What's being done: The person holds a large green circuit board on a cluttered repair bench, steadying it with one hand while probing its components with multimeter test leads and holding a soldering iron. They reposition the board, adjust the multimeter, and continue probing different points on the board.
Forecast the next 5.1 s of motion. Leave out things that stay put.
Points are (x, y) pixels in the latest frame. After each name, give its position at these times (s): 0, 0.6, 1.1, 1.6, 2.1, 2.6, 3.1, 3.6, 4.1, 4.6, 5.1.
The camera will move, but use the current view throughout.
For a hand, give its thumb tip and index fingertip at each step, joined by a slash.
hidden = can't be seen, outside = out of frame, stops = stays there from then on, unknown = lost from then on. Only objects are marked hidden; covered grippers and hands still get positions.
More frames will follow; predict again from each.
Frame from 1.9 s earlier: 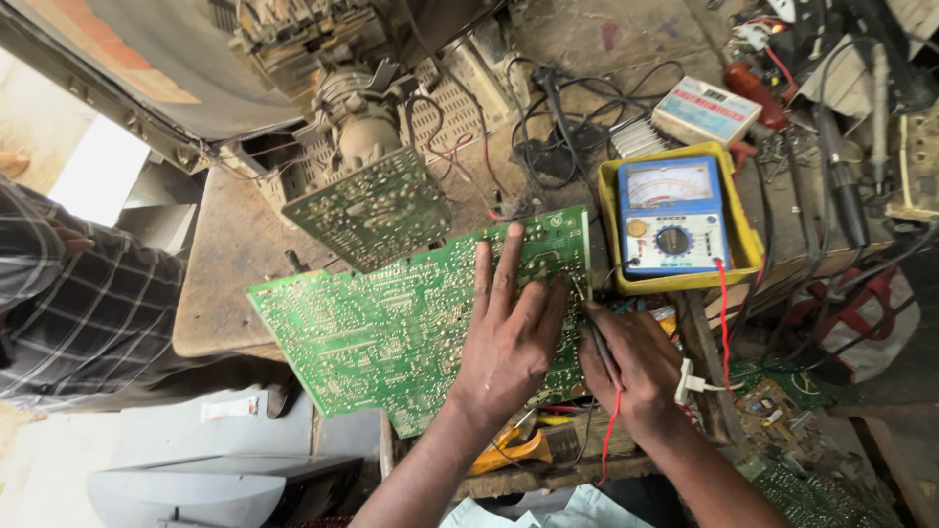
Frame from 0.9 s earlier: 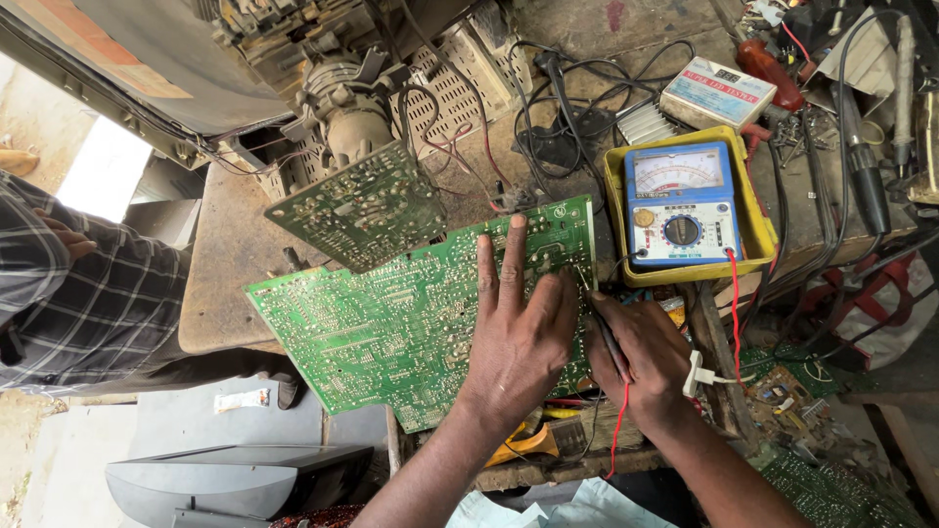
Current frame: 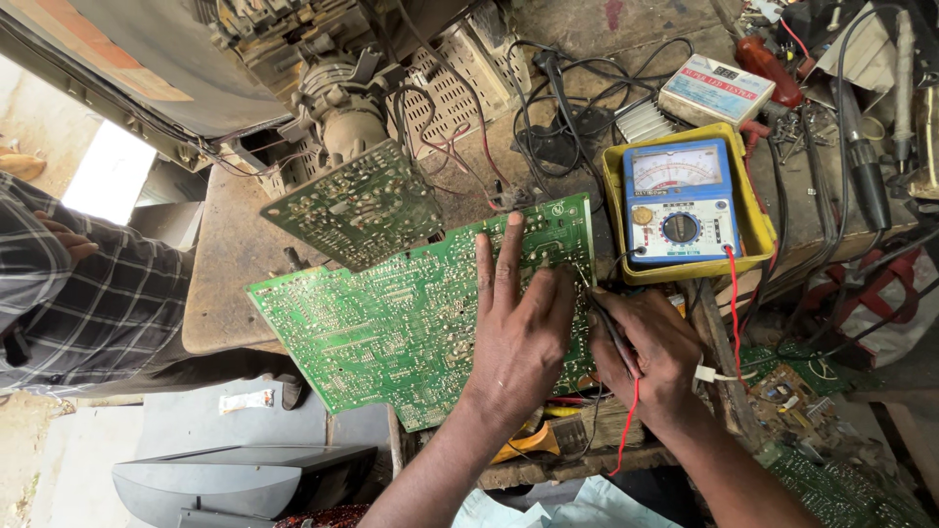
left hand: (556, 307)/(563, 266) (558, 307)/(562, 271) (561, 315)/(556, 288) (560, 316)/(558, 285) (557, 314)/(562, 274) (558, 305)/(565, 261) (557, 306)/(567, 258) (556, 302)/(561, 269) (549, 298)/(563, 270) (546, 313)/(560, 270) (555, 324)/(557, 283)
right hand: (597, 315)/(601, 288) (597, 318)/(601, 288) (594, 322)/(595, 294) (593, 322)/(594, 296) (593, 322)/(595, 297) (595, 324)/(598, 294) (593, 323)/(596, 293) (593, 327)/(596, 297) (591, 327)/(593, 300) (611, 325)/(617, 299) (608, 327)/(614, 301)

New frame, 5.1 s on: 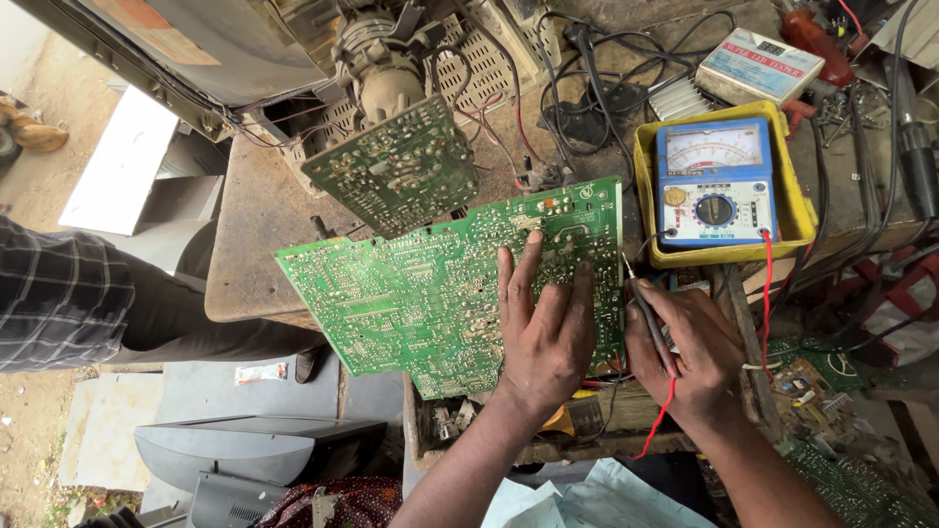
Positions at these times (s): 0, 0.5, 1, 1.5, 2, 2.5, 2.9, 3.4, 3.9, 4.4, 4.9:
multimeter probe with red lead: (651, 326) (651, 325) (658, 313) (658, 295) (662, 283) (662, 282) (660, 282) (658, 282) (660, 284) (663, 286) (678, 302)
right hand: (636, 307)/(645, 280) (636, 307)/(645, 280) (640, 294)/(652, 270) (636, 281)/(635, 254) (634, 274)/(632, 249) (633, 272)/(632, 249) (632, 270)/(629, 250) (633, 269)/(629, 248) (633, 268)/(629, 250) (635, 273)/(632, 253) (655, 287)/(655, 260)

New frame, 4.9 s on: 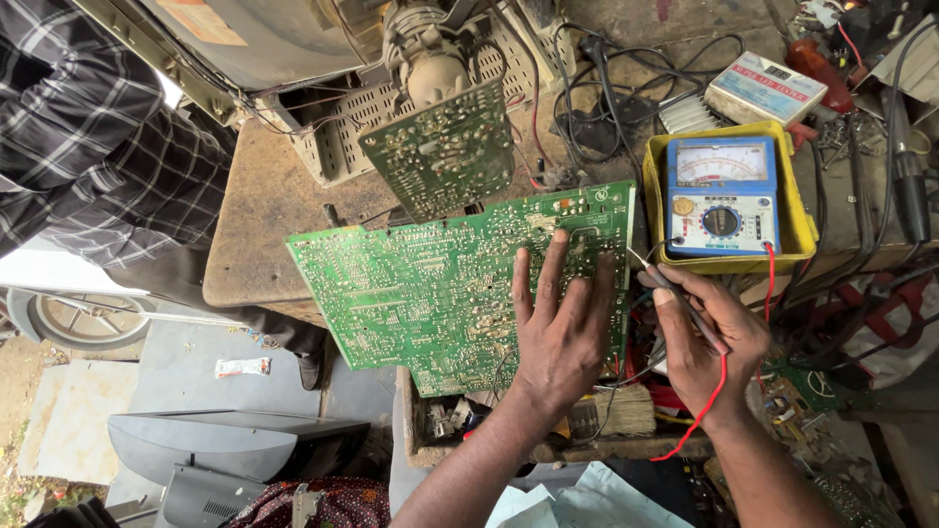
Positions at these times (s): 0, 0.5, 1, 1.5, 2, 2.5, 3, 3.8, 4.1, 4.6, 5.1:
multimeter probe with red lead: (685, 305) (679, 314) (666, 308) (658, 302) (651, 302) stops
right hand: (663, 289)/(665, 263) (658, 297)/(661, 273) (647, 293)/(651, 269) (636, 288)/(642, 263) (630, 288)/(634, 265) stops

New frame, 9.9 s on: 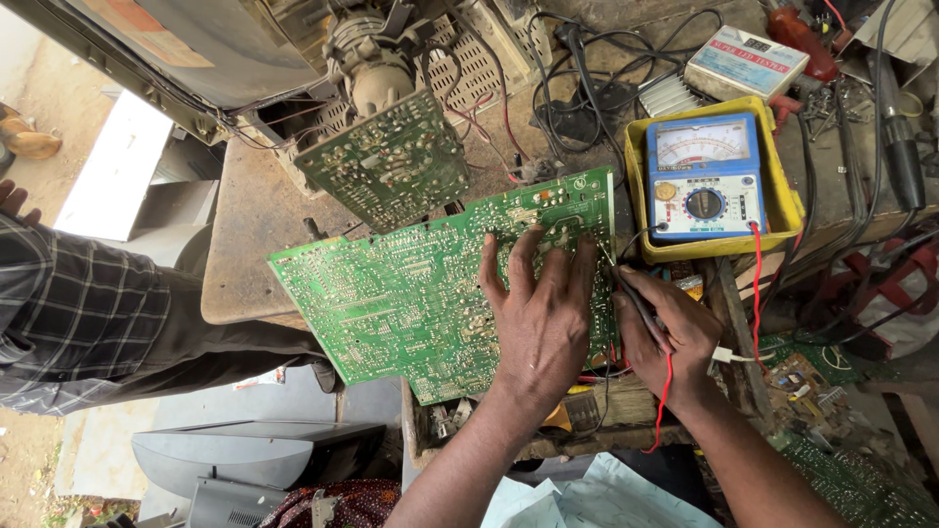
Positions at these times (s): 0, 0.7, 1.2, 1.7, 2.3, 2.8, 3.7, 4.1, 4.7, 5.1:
multimeter probe with red lead: (640, 309) (635, 303) (633, 303) (633, 303) (639, 311) (635, 325) (634, 321) (635, 319) (761, 327) (672, 369)
thin black test lead wire: (591, 431) (589, 427) (588, 426) (589, 427) (588, 431) (586, 440) (588, 437) (588, 435) (574, 435) (553, 437)
left hand: (574, 288)/(585, 235) (573, 286)/(583, 231) (575, 284)/(583, 232) (576, 285)/(581, 232) (570, 289)/(581, 235) (562, 298)/(572, 253) (560, 291)/(570, 259) (562, 290)/(570, 259) (486, 323)/(473, 295) (359, 429)/(341, 411)
right hand: (623, 295)/(629, 269) (618, 289)/(622, 264) (616, 289)/(621, 263) (615, 289)/(620, 263) (622, 292)/(625, 267) (617, 306)/(622, 281) (614, 306)/(620, 278) (615, 305)/(621, 277) (776, 318)/(761, 259) (682, 373)/(670, 307)

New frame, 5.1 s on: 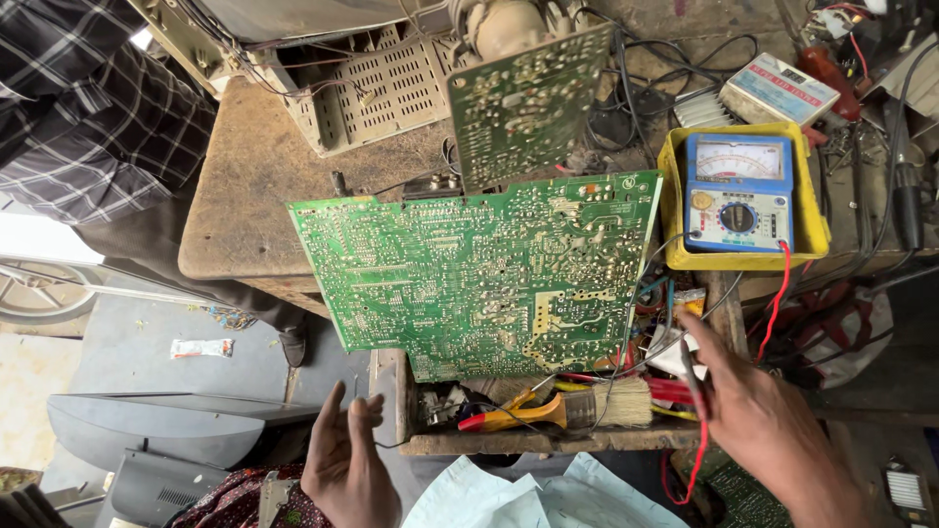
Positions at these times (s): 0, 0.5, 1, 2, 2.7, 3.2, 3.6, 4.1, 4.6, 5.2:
large green circuit board: (478, 273) (478, 273) (478, 285) (478, 272) (468, 273) (475, 298) (493, 319) (459, 274) stops
multimeter probe with red lead: (693, 378) (654, 425) stops
thin black test lead wire: (565, 434) (538, 447) (538, 447) hidden hidden hidden hidden hidden hidden hidden
left hand: (359, 407)/(340, 386) (347, 407)/(257, 419) (357, 369)/(325, 345) (340, 356)/(302, 329) (319, 342)/(275, 311) (332, 343)/(284, 324) (336, 351)/(311, 341) (319, 346)/(259, 316) (324, 351)/(267, 319) (338, 353)/(284, 327)
right hand: (693, 383)/(690, 318) (656, 341)/(675, 285) (609, 343)/(628, 317) (615, 353)/(627, 321) (614, 379)/(627, 343) (601, 342)/(605, 321) (617, 336)/(623, 324) (596, 369)/(602, 342) (598, 368)/(602, 341) (598, 333)/(600, 311)

